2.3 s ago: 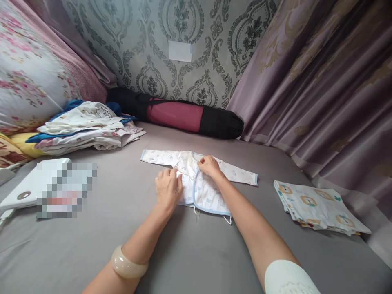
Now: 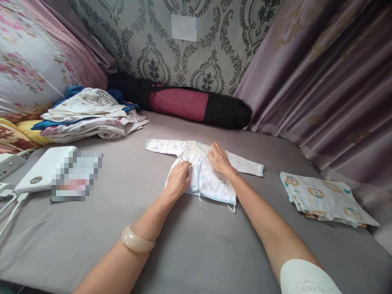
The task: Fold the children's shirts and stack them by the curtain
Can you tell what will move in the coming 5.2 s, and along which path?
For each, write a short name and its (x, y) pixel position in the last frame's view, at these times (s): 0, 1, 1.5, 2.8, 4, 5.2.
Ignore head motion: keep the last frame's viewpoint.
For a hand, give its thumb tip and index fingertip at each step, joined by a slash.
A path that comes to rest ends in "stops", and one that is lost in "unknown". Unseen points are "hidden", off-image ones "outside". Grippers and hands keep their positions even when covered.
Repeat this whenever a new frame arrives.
left hand: (186, 171)/(194, 166) (175, 164)/(180, 158) (202, 178)/(206, 171) (206, 186)/(200, 169) (213, 173)/(211, 168) (227, 165)/(227, 158)
right hand: (210, 151)/(211, 144) (192, 197)/(191, 179) (214, 181)/(206, 174) (208, 169)/(211, 159) (243, 185)/(235, 187) (263, 170)/(261, 170)

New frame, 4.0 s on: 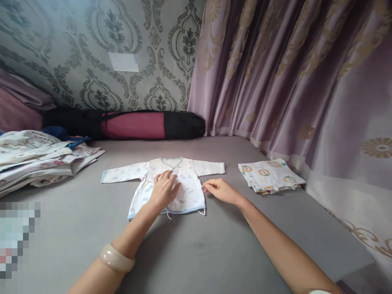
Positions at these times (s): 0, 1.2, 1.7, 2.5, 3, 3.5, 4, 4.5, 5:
left hand: (178, 183)/(178, 179) (193, 171)/(193, 165) (193, 172)/(193, 165) (190, 171)/(191, 166) (171, 172)/(173, 170) (171, 169)/(173, 169) (177, 169)/(179, 164) (172, 170)/(176, 167) (169, 170)/(173, 165)
right hand: (206, 185)/(201, 190) (225, 167)/(224, 167) (221, 167)/(224, 167) (215, 152)/(215, 153) (204, 152)/(204, 152) (190, 156)/(192, 158) (179, 164)/(181, 163) (185, 161)/(185, 159) (187, 166)/(185, 160)

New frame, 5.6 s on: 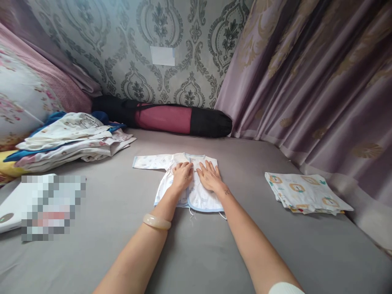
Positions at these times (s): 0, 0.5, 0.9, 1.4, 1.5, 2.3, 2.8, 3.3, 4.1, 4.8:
left hand: (191, 170)/(194, 166) (191, 171)/(193, 166) (191, 169)/(191, 164) (184, 167)/(186, 162) (183, 166)/(185, 162) (176, 160)/(179, 157) (163, 157)/(166, 154) (152, 159)/(155, 156) (144, 162)/(137, 161) (139, 165)/(134, 164)
right hand: (198, 169)/(200, 163) (205, 163)/(211, 157) (205, 162)/(212, 157) (201, 161)/(209, 157) (201, 161)/(209, 157) (193, 162)/(202, 157) (184, 162)/(186, 154) (176, 166)/(178, 159) (174, 167)/(173, 160) (175, 167)/(173, 161)

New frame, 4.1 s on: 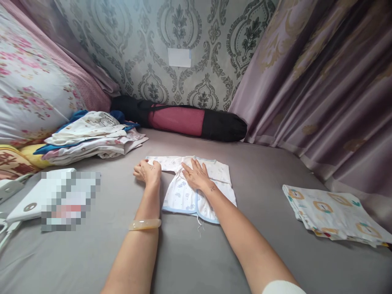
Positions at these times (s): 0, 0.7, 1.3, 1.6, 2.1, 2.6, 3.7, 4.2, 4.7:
left hand: (154, 163)/(148, 161) (149, 166)/(145, 164) (150, 157)/(150, 158) (156, 150)/(152, 152) (164, 148)/(160, 151) (183, 152)/(181, 153) (205, 174)/(208, 172) (192, 170)/(197, 169) (194, 170)/(195, 165)
right hand: (183, 171)/(182, 163) (184, 170)/(183, 163) (182, 165)/(181, 163) (179, 166)/(181, 159) (182, 168)/(184, 160) (213, 165)/(209, 164) (210, 164)/(210, 172) (209, 168)/(210, 173) (211, 168)/(212, 173)

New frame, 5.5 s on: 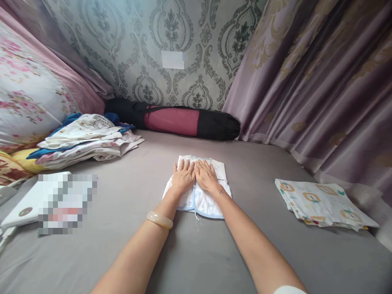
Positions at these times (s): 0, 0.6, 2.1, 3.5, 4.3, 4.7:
left hand: (195, 171)/(194, 163) (196, 166)/(195, 166) (194, 166)/(188, 158) (190, 198)/(191, 182) (176, 202)/(177, 188) (168, 195)/(167, 187)
right hand: (196, 167)/(196, 162) (199, 169)/(196, 163) (204, 168)/(212, 162) (201, 202)/(201, 186) (212, 215)/(208, 198) (233, 201)/(227, 194)

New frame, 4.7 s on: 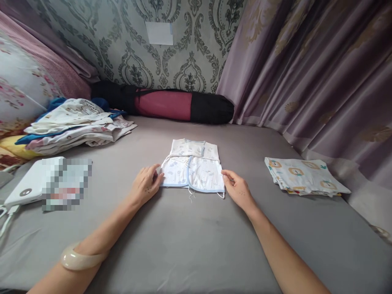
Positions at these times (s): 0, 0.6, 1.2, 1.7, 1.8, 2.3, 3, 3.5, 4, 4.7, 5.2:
white baby shirt with blue trim: (193, 165) (193, 165) (193, 165) (193, 165) (193, 166) (194, 171) (194, 159) stops
left hand: (163, 174)/(162, 168) (166, 175)/(164, 169) (162, 183)/(169, 170) (161, 178)/(167, 176) (161, 179)/(167, 177) (164, 183)/(168, 180) (168, 154)/(171, 152) (170, 153)/(174, 150) (176, 155)/(177, 146) (181, 159)/(181, 154) (183, 159)/(179, 152)
right hand: (224, 177)/(219, 172) (222, 181)/(220, 177) (221, 188)/(215, 180) (221, 184)/(216, 181) (222, 185)/(217, 182) (228, 189)/(223, 187) (219, 161)/(216, 159) (215, 162)/(209, 155) (210, 165)/(207, 153) (207, 167)/(207, 153) (206, 163)/(206, 155)

